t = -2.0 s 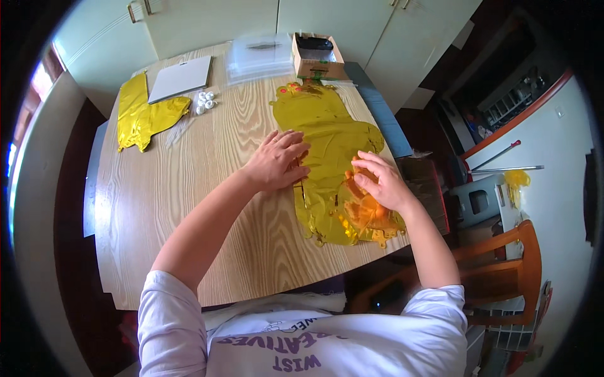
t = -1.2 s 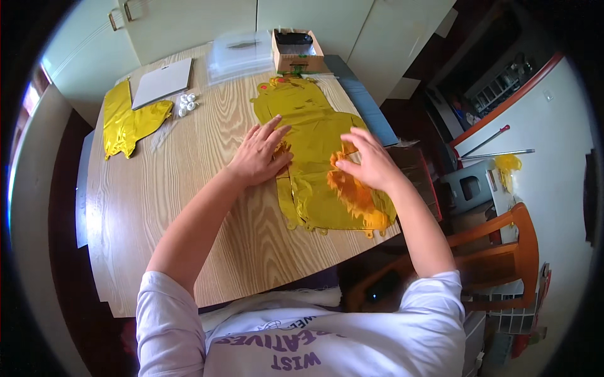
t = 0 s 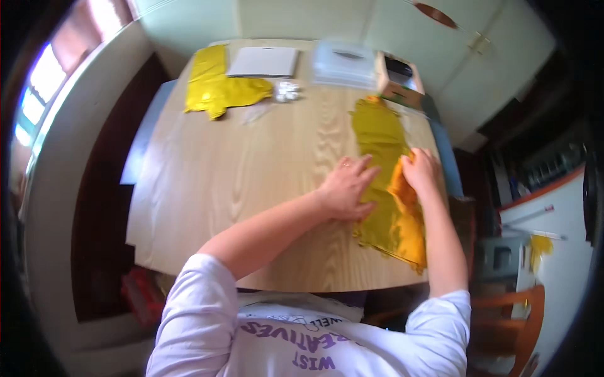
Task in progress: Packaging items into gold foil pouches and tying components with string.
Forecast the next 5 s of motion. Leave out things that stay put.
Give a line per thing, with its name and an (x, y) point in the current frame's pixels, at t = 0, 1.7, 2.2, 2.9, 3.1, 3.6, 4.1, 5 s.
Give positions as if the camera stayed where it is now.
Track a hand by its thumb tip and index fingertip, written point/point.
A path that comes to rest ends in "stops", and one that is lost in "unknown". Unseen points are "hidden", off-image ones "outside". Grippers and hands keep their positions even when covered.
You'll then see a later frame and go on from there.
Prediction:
white ribbon: hidden (266, 305) (264, 309) (273, 305) (268, 298) (266, 311) (252, 326) (220, 306)
left hand: (372, 205)/(377, 167) (254, 304)/(255, 300) (254, 310)/(256, 306) (259, 304)/(261, 302) (257, 300)/(259, 297) (259, 315)/(259, 311) (248, 331)/(248, 325) (215, 317)/(214, 313)
right hand: (406, 157)/(414, 151) (277, 311)/(279, 302) (273, 316)/(272, 309) (287, 308)/(285, 304) (291, 322)/(287, 298) (272, 311)/(270, 310) (256, 330)/(260, 328) (231, 320)/(226, 308)

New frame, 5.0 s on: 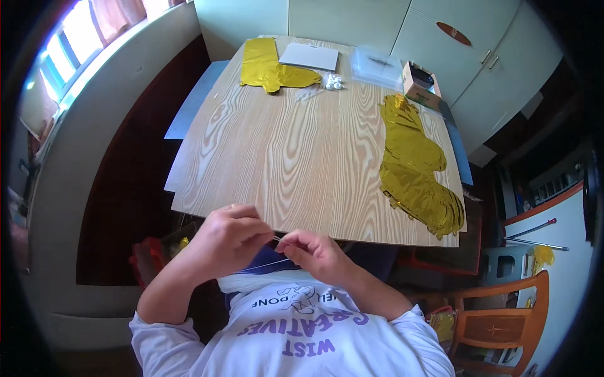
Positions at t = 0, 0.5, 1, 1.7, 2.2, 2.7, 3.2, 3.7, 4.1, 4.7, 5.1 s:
white ribbon: (277, 238) (285, 242) (282, 244) (309, 246) (308, 231) (277, 190) (317, 258) (302, 203) (310, 219) (288, 197) (309, 207)
left hand: (271, 247)/(271, 244) (274, 238)/(282, 237) (276, 261)/(280, 256) (293, 243)/(301, 244) (291, 240)/(298, 237) (270, 210)/(277, 208) (294, 260)/(297, 257) (284, 222)/(289, 221) (303, 236)/(308, 238) (292, 215)/(299, 212) (296, 217)/(300, 216)
right hand: (285, 254)/(277, 247) (290, 257)/(295, 255) (293, 252)/(300, 251) (306, 256)/(314, 255) (303, 249)/(313, 249) (298, 259)/(307, 257) (310, 218)/(317, 222) (297, 250)/(306, 249) (304, 229)/(317, 231) (301, 230)/(308, 230) (301, 225)/(309, 224)

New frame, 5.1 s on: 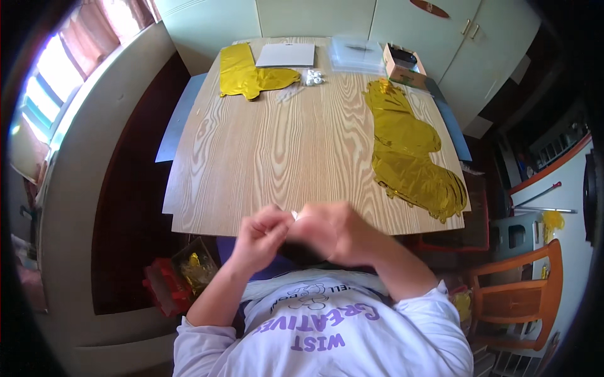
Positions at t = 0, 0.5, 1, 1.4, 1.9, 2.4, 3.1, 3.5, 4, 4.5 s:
white ribbon: (294, 215) (276, 194) (303, 216) (303, 213) (310, 212) (312, 198) (313, 89) stops
clear plastic straws: hidden hidden hidden hidden hidden hidden hidden (415, 83) (423, 94) (423, 99)
left hand: (290, 222)/(295, 220) (277, 207)/(284, 205) (294, 220)/(302, 215) (297, 217)/(305, 214) (298, 211)/(308, 213) (303, 200)/(308, 204) (297, 127)/(295, 115) (310, 130)/(313, 117) (310, 151)/(316, 141) (301, 157)/(306, 150)
right hand: (294, 231)/(303, 228) (293, 241)/(300, 237) (300, 207)/(304, 208) (314, 207)/(317, 205) (314, 224)/(303, 205) (312, 215)/(312, 201) (315, 93)/(317, 95) (384, 96)/(384, 95) (425, 103)/(426, 98) (426, 107)/(428, 104)

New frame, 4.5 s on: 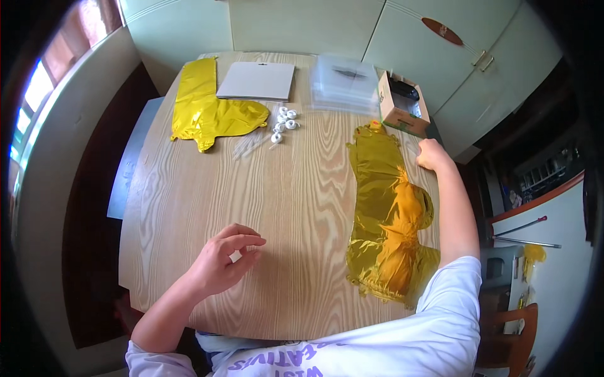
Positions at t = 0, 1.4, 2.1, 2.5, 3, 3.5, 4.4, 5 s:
white ribbon: hidden hidden hidden (247, 330) (252, 361) (245, 372) outside outside
clear plastic straws: (419, 149) (249, 143) hidden hidden hidden hidden hidden hidden
left hand: (255, 253)/(262, 243) (243, 157)/(241, 142) (243, 340)/(240, 333) (236, 333)/(235, 328) (247, 368)/(248, 362) outside outside outside
right hand: (420, 158)/(423, 154) (286, 167)/(285, 166) (272, 333)/(275, 328) (257, 338)/(259, 332) (258, 363)/(252, 352) (254, 372)/(256, 370) outside outside/(255, 375)

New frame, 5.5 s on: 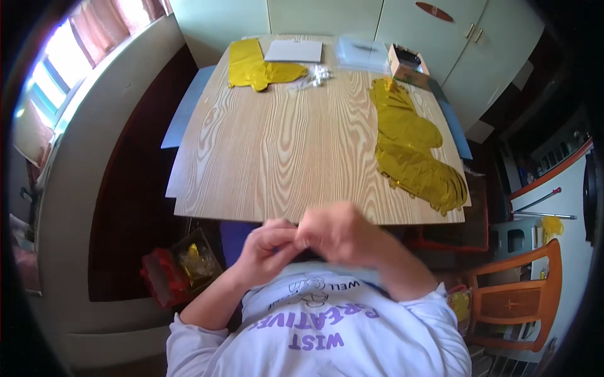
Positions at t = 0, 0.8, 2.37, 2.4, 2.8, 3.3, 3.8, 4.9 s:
white ribbon: (302, 241) (299, 226) (280, 208) (281, 207) (296, 215) stops
left hand: (295, 236)/(298, 235) (289, 223)/(291, 219) (279, 214)/(284, 211) (281, 215)/(285, 212) (293, 221)/(298, 220) (285, 220)/(294, 220) (288, 215)/(295, 214) (295, 225)/(298, 220)
right hand: (297, 248)/(305, 248) (299, 239)/(308, 237) (291, 238)/(298, 238) (290, 241)/(297, 240) (292, 227)/(300, 229) (295, 214)/(302, 218) (293, 225)/(303, 224) (301, 218)/(302, 226)

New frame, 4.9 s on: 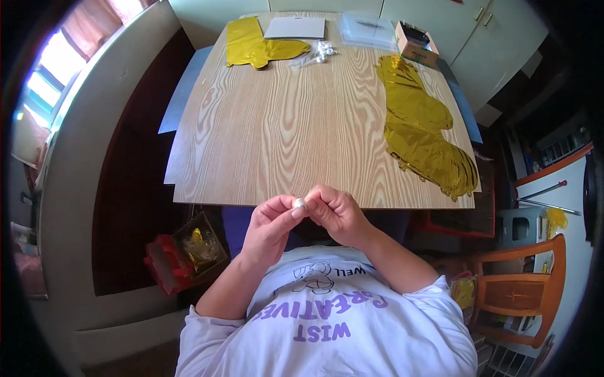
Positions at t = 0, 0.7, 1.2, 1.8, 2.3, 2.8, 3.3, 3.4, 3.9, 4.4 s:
white ribbon: (299, 204) (305, 213) (314, 216) (301, 197) (315, 214) (307, 187) (339, 88) (345, 70) (333, 61) (311, 50)
left hand: (297, 211)/(301, 206) (304, 219)/(306, 215) (306, 216)/(305, 212) (297, 200)/(297, 198) (311, 215)/(310, 215) (304, 189)/(308, 189) (300, 156)/(303, 143) (294, 159)/(299, 149) (283, 166)/(287, 156) (282, 233)/(289, 229)
right hand: (305, 204)/(306, 212) (313, 223)/(313, 211) (319, 223)/(318, 215) (307, 215)/(310, 210) (316, 205)/(317, 204) (314, 198)/(314, 185) (341, 90)/(339, 94) (345, 72)/(347, 74) (333, 61)/(345, 64) (368, 116)/(376, 119)

